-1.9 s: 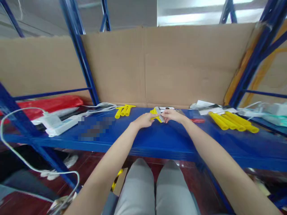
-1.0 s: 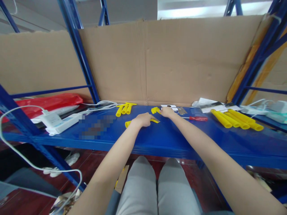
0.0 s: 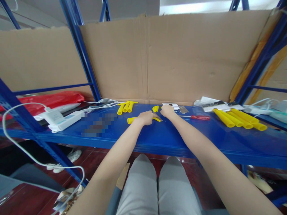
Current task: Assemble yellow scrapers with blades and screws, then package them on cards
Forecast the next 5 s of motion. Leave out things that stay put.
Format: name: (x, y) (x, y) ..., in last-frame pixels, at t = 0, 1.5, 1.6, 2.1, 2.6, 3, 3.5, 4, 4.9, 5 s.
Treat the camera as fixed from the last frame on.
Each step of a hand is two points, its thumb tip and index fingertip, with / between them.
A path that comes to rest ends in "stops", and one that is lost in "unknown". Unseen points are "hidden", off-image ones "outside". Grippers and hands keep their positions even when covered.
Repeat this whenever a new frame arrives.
yellow T-shaped scraper handle: (143, 119) (142, 119) (142, 119) (142, 119) (142, 119) (142, 119) (144, 117) (146, 114) (148, 117) (148, 117)
left hand: (152, 119)/(159, 117) (151, 118)/(156, 114) (151, 119)/(155, 115) (151, 118)/(153, 114) (151, 118)/(154, 115) (151, 118)/(155, 115) (153, 115)/(158, 111) (154, 113)/(161, 110) (155, 116)/(163, 112) (156, 116)/(163, 112)
right hand: (162, 110)/(162, 109) (159, 111)/(159, 111) (159, 111)/(160, 111) (157, 112)/(157, 114) (156, 114)/(156, 115) (155, 115)/(157, 116) (155, 111)/(158, 113) (156, 107)/(158, 107) (161, 115)/(163, 116) (161, 116)/(163, 116)

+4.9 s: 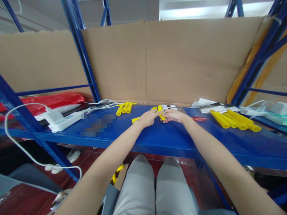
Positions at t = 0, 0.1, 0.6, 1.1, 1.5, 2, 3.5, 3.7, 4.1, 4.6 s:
yellow blade clamp plate: (161, 113) (161, 114) (161, 118) (162, 119) (163, 119) (162, 119) (161, 118) (161, 117) (160, 115) (160, 115)
left hand: (153, 117)/(161, 113) (154, 117)/(161, 113) (155, 120)/(161, 118) (157, 121)/(162, 118) (157, 121)/(162, 119) (156, 121)/(163, 120) (157, 119)/(162, 113) (156, 118)/(161, 113) (155, 114)/(159, 111) (153, 114)/(158, 111)
right hand: (159, 116)/(161, 117) (159, 117)/(161, 117) (171, 112)/(169, 114) (169, 114)/(166, 115) (165, 111)/(164, 113) (165, 114)/(160, 115) (159, 116)/(160, 114) (160, 116)/(159, 114) (159, 114)/(159, 112) (159, 113)/(160, 112)

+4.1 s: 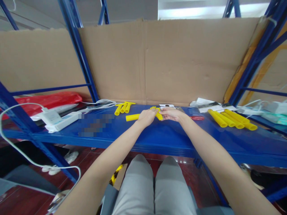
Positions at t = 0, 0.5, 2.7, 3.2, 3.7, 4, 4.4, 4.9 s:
yellow T-shaped scraper handle: (143, 116) (142, 117) (152, 125) stops
left hand: (154, 114)/(158, 110) (152, 114)/(157, 111) (159, 107)/(161, 108) (162, 113)/(163, 112) (160, 113)/(161, 110) (161, 113)/(161, 111) (163, 110)/(162, 111) (161, 109)/(160, 110)
right hand: (157, 114)/(158, 112) (157, 112)/(158, 112) (176, 112)/(174, 113) (176, 111)/(175, 111) (177, 111)/(176, 110) (172, 107)/(171, 110) (164, 112)/(164, 115) (162, 113)/(164, 116)

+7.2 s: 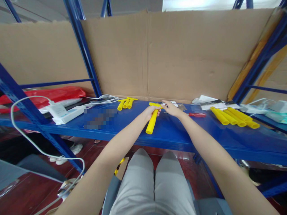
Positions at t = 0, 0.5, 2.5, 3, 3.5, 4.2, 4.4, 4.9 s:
red-handled screwdriver: (191, 114) (191, 114) (191, 110) (190, 107) (187, 107) stops
right hand: (161, 104)/(159, 101) (172, 93)/(170, 91) (189, 111)/(191, 111) (188, 109)/(191, 109) (186, 109)/(188, 109) stops

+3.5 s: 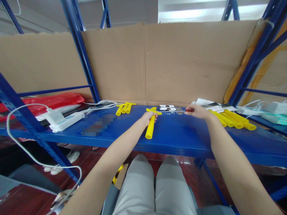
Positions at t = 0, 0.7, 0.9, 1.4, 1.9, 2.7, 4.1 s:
yellow T-shaped scraper handle: (151, 125) (151, 125) (151, 125) (151, 125) (152, 125) (145, 121) (143, 122)
yellow blade clamp plate: (154, 112) (154, 111) (154, 111) (154, 111) (153, 110) (147, 105) (147, 108)
red-handled screwdriver: (184, 111) (184, 111) (184, 112) (184, 111) (183, 110) (176, 108) (173, 113)
left hand: (158, 114)/(159, 113) (157, 114)/(159, 113) (157, 114)/(159, 113) (158, 114)/(158, 113) (158, 114)/(158, 113) (150, 110)/(151, 112) (149, 114)/(149, 114)
right hand: (184, 112)/(186, 112) (184, 113)/(186, 113) (184, 113)/(186, 112) (184, 113)/(186, 113) (183, 111)/(184, 110) (178, 108)/(178, 109) (176, 114)/(177, 113)

